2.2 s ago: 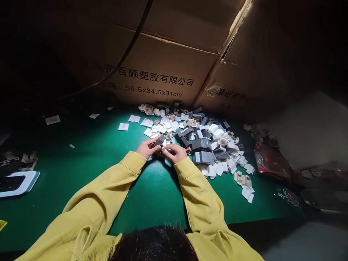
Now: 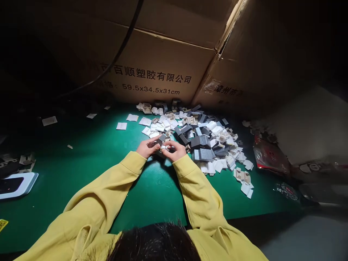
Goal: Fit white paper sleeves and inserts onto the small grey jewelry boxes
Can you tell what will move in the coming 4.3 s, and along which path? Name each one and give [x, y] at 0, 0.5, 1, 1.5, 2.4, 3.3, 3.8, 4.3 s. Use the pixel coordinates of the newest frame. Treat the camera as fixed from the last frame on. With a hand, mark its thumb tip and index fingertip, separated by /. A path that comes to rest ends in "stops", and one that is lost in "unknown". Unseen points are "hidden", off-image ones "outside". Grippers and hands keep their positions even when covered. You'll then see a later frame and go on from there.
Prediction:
folded white paper liner: [164, 147] [166, 151] [167, 150] [165, 152] [156, 148] [158, 154] [158, 157] hidden
left hand: [161, 145]/[162, 135] [164, 147]/[166, 138] [163, 147]/[165, 137] [163, 148]/[165, 138] [153, 140]/[159, 136] [159, 144]/[163, 138] [162, 146]/[161, 134] [166, 153]/[166, 142]
right hand: [162, 150]/[162, 146] [160, 154]/[159, 151] [160, 152]/[159, 149] [158, 152]/[158, 152] [156, 155]/[154, 146] [162, 150]/[158, 148] [160, 151]/[158, 152] [162, 149]/[160, 148]

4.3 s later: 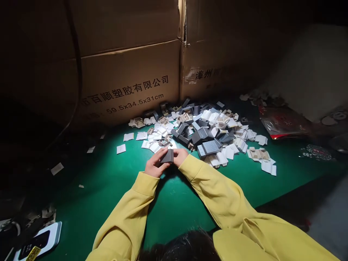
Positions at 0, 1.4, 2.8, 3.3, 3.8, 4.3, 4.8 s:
grey jewelry box: hidden hidden [162, 149] [162, 152] [136, 150] [140, 152] [157, 152]
small white card insert: hidden hidden hidden hidden hidden [156, 147] [170, 143]
left hand: [170, 161]/[167, 149] [201, 132]/[206, 119] [156, 163]/[157, 159] [157, 161]/[150, 146] [128, 149]/[138, 143] [133, 150]/[143, 145] [151, 150]/[160, 147]
right hand: [166, 157]/[165, 157] [213, 128]/[211, 123] [168, 151]/[167, 140] [166, 155]/[165, 145] [160, 148]/[159, 148] [156, 152]/[158, 151] [174, 140]/[174, 141]

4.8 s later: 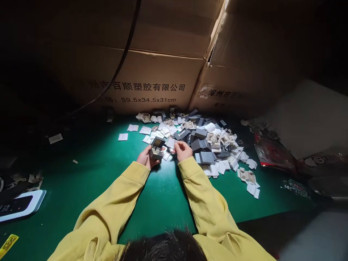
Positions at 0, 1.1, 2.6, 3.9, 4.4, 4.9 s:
grey jewelry box: [157, 149] [161, 151] [161, 149] [140, 144] [143, 145] [148, 143]
small white card insert: [171, 144] hidden hidden [140, 148] [143, 148] [148, 144]
small white card insert: hidden hidden hidden hidden [154, 143] [160, 137]
left hand: [152, 145]/[161, 145] [158, 147]/[164, 145] [159, 148]/[165, 144] [135, 141]/[144, 134] [137, 142]/[147, 137] [142, 142]/[150, 140]
right hand: [175, 142]/[175, 143] [160, 158]/[158, 155] [160, 150]/[162, 153] [155, 147]/[157, 145] [154, 146]/[156, 143] [165, 136]/[162, 136]

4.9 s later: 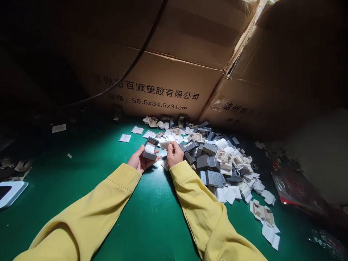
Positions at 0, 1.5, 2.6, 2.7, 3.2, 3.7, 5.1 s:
grey jewelry box: [151, 149] [155, 151] [148, 145] [146, 143] [140, 141] [142, 142] [147, 146]
small white card insert: [150, 149] hidden [147, 148] [145, 146] [143, 145] [141, 144] [145, 150]
small white card insert: [164, 144] [158, 147] [149, 139] [147, 138] [141, 136] [142, 137] [149, 140]
left hand: [144, 146]/[153, 146] [150, 147]/[158, 147] [144, 144]/[151, 142] [142, 142]/[150, 141] [137, 140]/[146, 139] [138, 141]/[147, 141] [142, 143]/[152, 140]
right hand: [170, 145]/[166, 144] [162, 147]/[160, 147] [167, 147]/[165, 142] [167, 146]/[167, 140] [157, 155]/[156, 151] [170, 133]/[175, 126] [161, 153]/[163, 146]

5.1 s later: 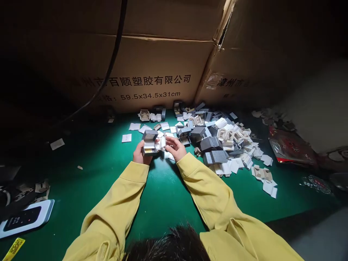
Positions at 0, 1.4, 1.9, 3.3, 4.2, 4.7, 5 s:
grey jewelry box: [150, 142] [146, 142] [147, 141] [154, 143] [159, 144] stops
left hand: [144, 140]/[153, 135] [143, 139]/[153, 135] [141, 139]/[152, 134] [149, 140]/[159, 136] [160, 145]/[157, 136] stops

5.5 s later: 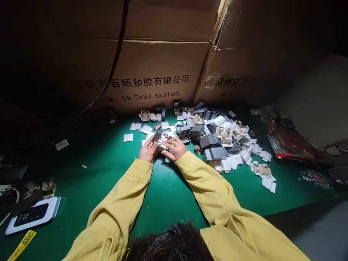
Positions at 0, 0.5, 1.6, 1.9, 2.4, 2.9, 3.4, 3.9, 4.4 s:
folded white paper liner: [163, 141] [162, 139] [166, 144] [168, 147] hidden hidden hidden hidden [162, 146]
left hand: [158, 141]/[156, 134] [157, 140]/[157, 135] [163, 145]/[160, 135] [163, 145]/[162, 136] [165, 147]/[163, 137] [165, 146]/[162, 137] [165, 146]/[163, 138] [162, 144]/[161, 136] [157, 142]/[160, 135]
right hand: [160, 152]/[160, 146] [162, 150]/[158, 148] [163, 146]/[166, 140] [165, 147]/[163, 145] [164, 150]/[163, 148] [163, 149]/[166, 146] [164, 149]/[163, 149] [162, 149]/[160, 145] [166, 145]/[164, 138]

